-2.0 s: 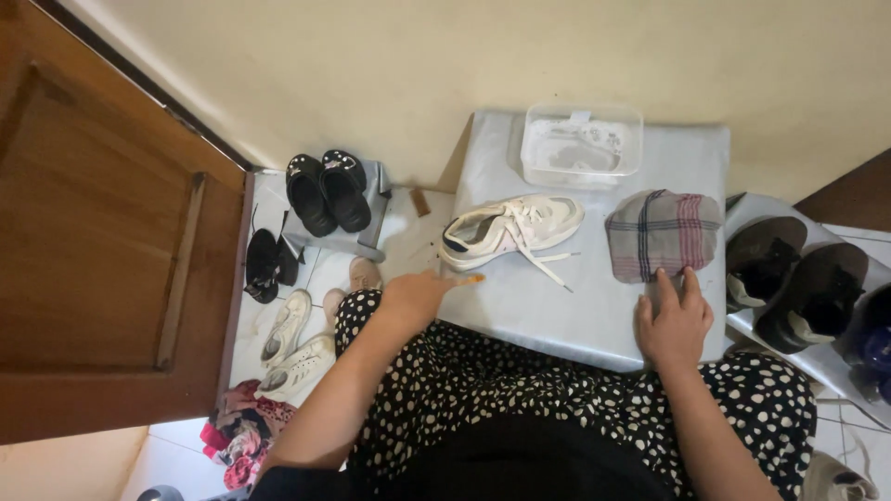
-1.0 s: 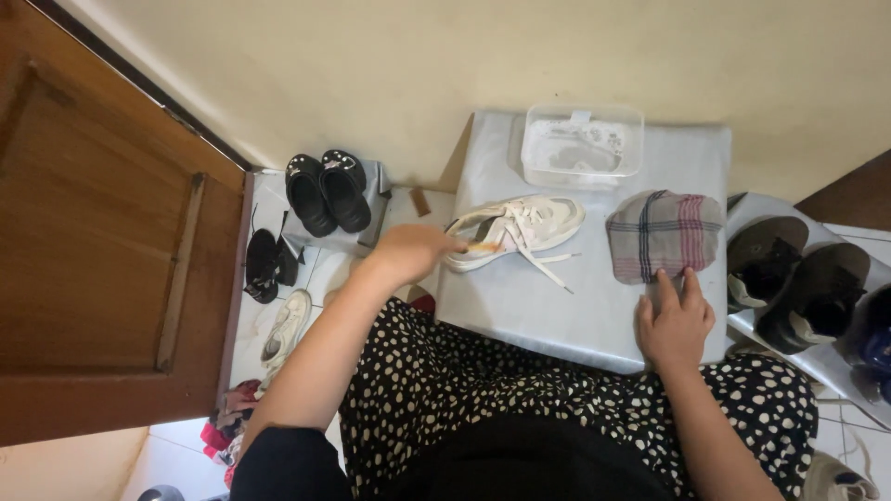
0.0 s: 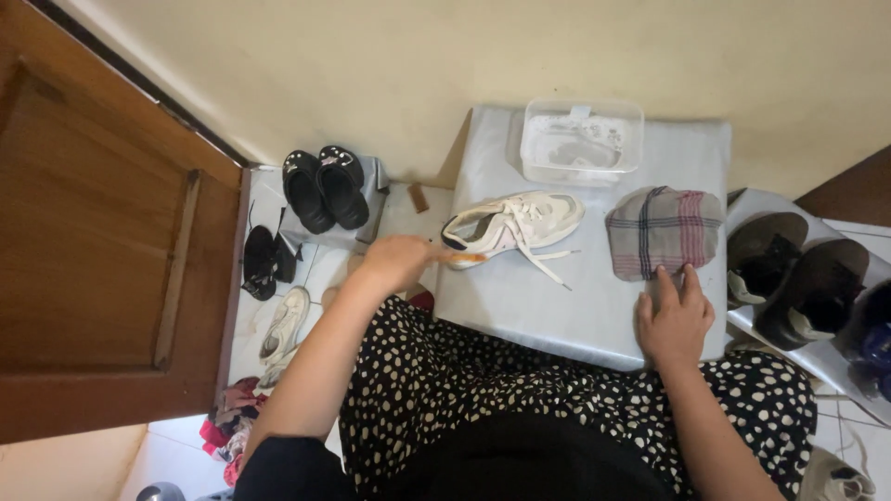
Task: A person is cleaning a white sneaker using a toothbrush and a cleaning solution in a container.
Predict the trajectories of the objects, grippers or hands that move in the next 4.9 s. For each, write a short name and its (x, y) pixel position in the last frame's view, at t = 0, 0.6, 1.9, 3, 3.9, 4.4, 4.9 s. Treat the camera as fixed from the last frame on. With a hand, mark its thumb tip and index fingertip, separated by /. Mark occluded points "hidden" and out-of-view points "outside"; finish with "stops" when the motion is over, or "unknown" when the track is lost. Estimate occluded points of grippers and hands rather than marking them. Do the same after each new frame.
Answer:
orange toothbrush: (454, 257) (436, 266) (455, 261) (457, 268) (590, 275) (643, 229) (620, 223)
left hand: (423, 256)/(451, 253) (405, 279)/(427, 269) (417, 276)/(443, 264) (426, 282)/(448, 270) (560, 304)/(560, 303) (459, 265)/(427, 205) (487, 287)/(467, 246)
right hand: (641, 297)/(660, 269) (645, 297)/(662, 270) (646, 299)/(664, 270) (645, 297)/(662, 269) (570, 285)/(555, 283) (641, 255)/(651, 244) (634, 251)/(630, 232)

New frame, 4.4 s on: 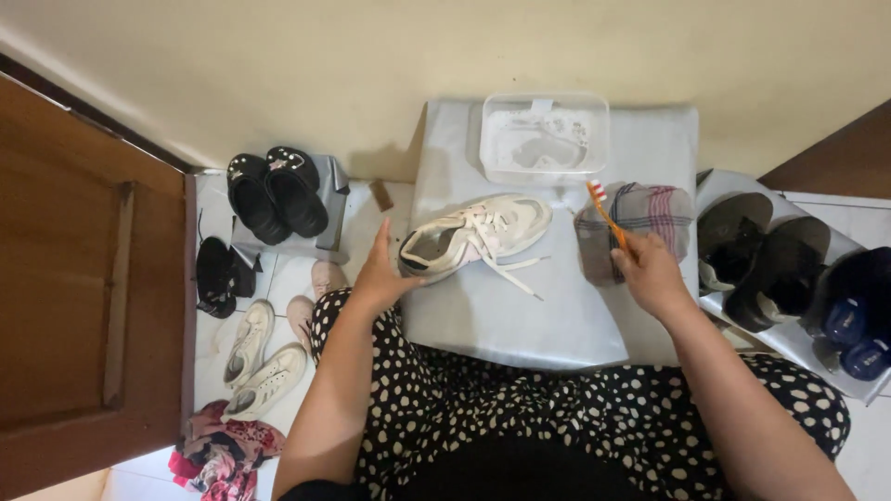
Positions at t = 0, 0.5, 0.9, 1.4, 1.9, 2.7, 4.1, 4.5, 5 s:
orange toothbrush: (613, 224) (588, 222) (575, 241) (581, 241) (576, 241) (585, 231) (568, 234) stops
white sneaker with pink logo and navy heel: (475, 237) (491, 246) (509, 244) (510, 240) (508, 236) (507, 234) (503, 239) (505, 239) (491, 242)
left hand: (424, 279)/(385, 216) (456, 299)/(432, 255) (462, 260)/(445, 230) (450, 252)/(442, 219) (454, 232)/(447, 223) (451, 223)/(446, 228) (469, 221)/(468, 228) (497, 215)/(500, 220) (495, 238)/(498, 237)
right hand: (612, 252)/(621, 238) (604, 251)/(599, 231) (588, 268)/(578, 243) (603, 278)/(591, 252) (599, 276)/(586, 251) (601, 266)/(592, 240) (589, 260)/(575, 239) stops

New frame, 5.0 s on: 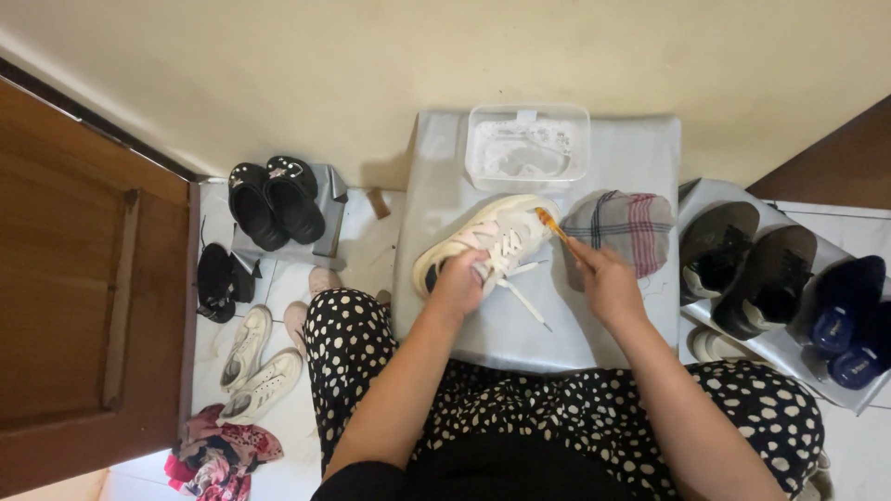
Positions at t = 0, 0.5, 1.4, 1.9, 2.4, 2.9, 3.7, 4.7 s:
orange toothbrush: (562, 235) (546, 254) (517, 282) (514, 288) (518, 304) (551, 289) (519, 309) (575, 266)
white sneaker with pink logo and navy heel: (484, 246) (491, 248) (496, 275) (498, 280) (502, 283) (501, 280) (502, 276) (504, 260)
left hand: (488, 243)/(491, 241) (494, 283)/(494, 270) (519, 315)/(515, 305) (522, 319)/(520, 296) (521, 325)/(522, 309) (523, 317)/(522, 299) (523, 317)/(521, 302) (501, 284)/(501, 283)
right hand: (581, 266)/(571, 242) (561, 287)/(549, 266) (544, 319)/(527, 293) (545, 322)/(526, 298) (545, 333)/(528, 316) (587, 326)/(565, 307) (550, 331)/(530, 311) (593, 301)/(580, 267)

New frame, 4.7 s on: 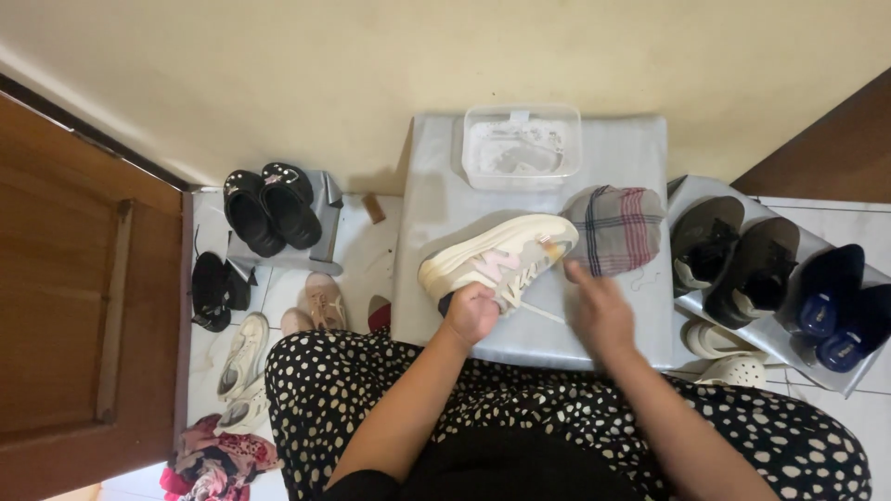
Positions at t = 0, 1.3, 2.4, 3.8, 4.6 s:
orange toothbrush: (565, 263) (515, 287) (585, 253) (579, 267) (581, 270)
left hand: (493, 282)/(493, 281) (513, 313)/(505, 304) (524, 299)/(516, 290) (522, 299)/(510, 294) (528, 293)/(511, 301)
right hand: (584, 298)/(570, 264) (534, 317)/(519, 295) (588, 289)/(591, 260) (576, 301)/(585, 271) (577, 304)/(586, 274)

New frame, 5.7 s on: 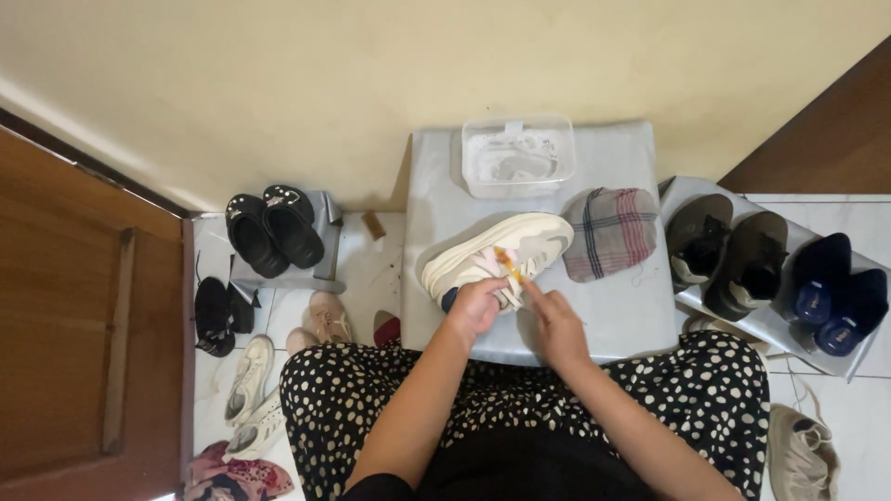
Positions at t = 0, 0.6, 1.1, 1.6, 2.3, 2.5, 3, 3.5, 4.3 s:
orange toothbrush: (518, 277) (576, 249) (590, 254) (592, 256) (592, 255) (592, 254) (591, 254) (588, 256) (723, 371)
left hand: (507, 282)/(505, 274) (502, 278)/(499, 267) (505, 282)/(501, 269) (509, 286)/(511, 273) (509, 288)/(512, 276) (510, 287)/(514, 274) (508, 292)/(512, 281) (504, 288)/(511, 280) (504, 297)/(512, 296)
right hand: (534, 307)/(523, 281) (576, 288)/(580, 256) (589, 288)/(594, 258) (592, 287)/(597, 259) (591, 286)/(597, 257) (590, 286)/(596, 257) (591, 284)/(595, 255) (589, 288)/(600, 258) (722, 394)/(722, 398)

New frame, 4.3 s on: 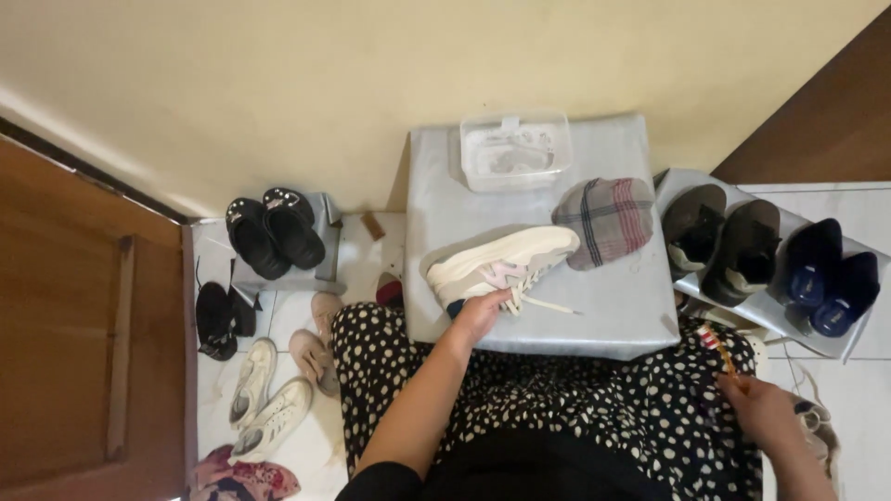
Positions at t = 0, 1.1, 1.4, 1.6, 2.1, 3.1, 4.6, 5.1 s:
orange toothbrush: (725, 358) (570, 249) (565, 255) (534, 268) (521, 270) (507, 269) (582, 256) (574, 258)
left hand: (506, 293)/(514, 293) (513, 285)/(508, 293) (516, 288)/(511, 294) stops
right hand: (726, 380)/(726, 385) (582, 294)/(577, 255) (581, 301)/(569, 260) (550, 305)/(536, 272) (546, 312)/(526, 277) (537, 310)/(514, 274) (584, 292)/(585, 261) (580, 296)/(579, 261)

